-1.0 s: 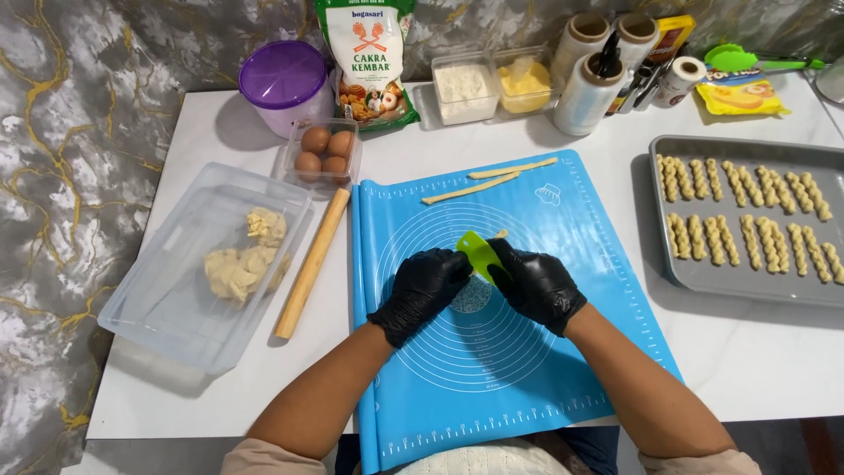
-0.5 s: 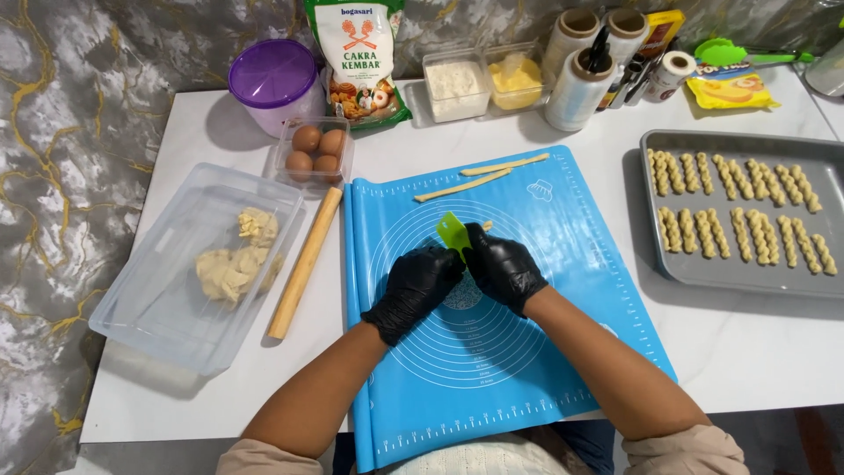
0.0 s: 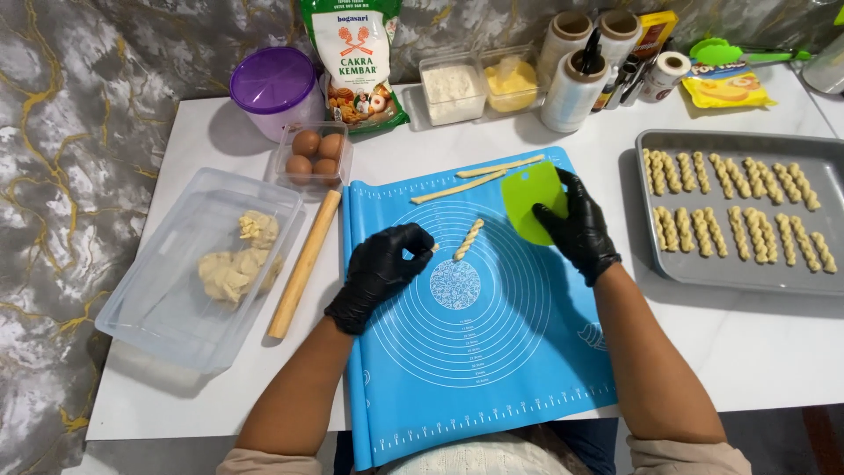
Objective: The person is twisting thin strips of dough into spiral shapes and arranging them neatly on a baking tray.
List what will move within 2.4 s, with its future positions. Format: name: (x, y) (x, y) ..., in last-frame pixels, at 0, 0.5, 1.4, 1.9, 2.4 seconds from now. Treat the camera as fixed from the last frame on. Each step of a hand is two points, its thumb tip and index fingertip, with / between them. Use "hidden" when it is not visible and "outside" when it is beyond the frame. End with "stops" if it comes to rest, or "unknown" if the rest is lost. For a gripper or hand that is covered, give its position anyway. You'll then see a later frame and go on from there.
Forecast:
green plastic dough scraper: (533, 202) (543, 213) (555, 218) stops
twisted dough stick: (468, 239) (468, 239) (468, 239) (466, 240) (536, 205)
small dough scrap: (434, 247) (264, 215) hidden hidden hidden
left hand: (431, 256)/(433, 248) (258, 224)/(260, 212) (332, 205)/(323, 191) (373, 245)/(359, 202) (375, 227)/(367, 189)
right hand: (536, 207)/(555, 172) (550, 213)/(567, 165) (484, 217)/(490, 200) (482, 223)/(481, 211) (541, 193)/(534, 178)

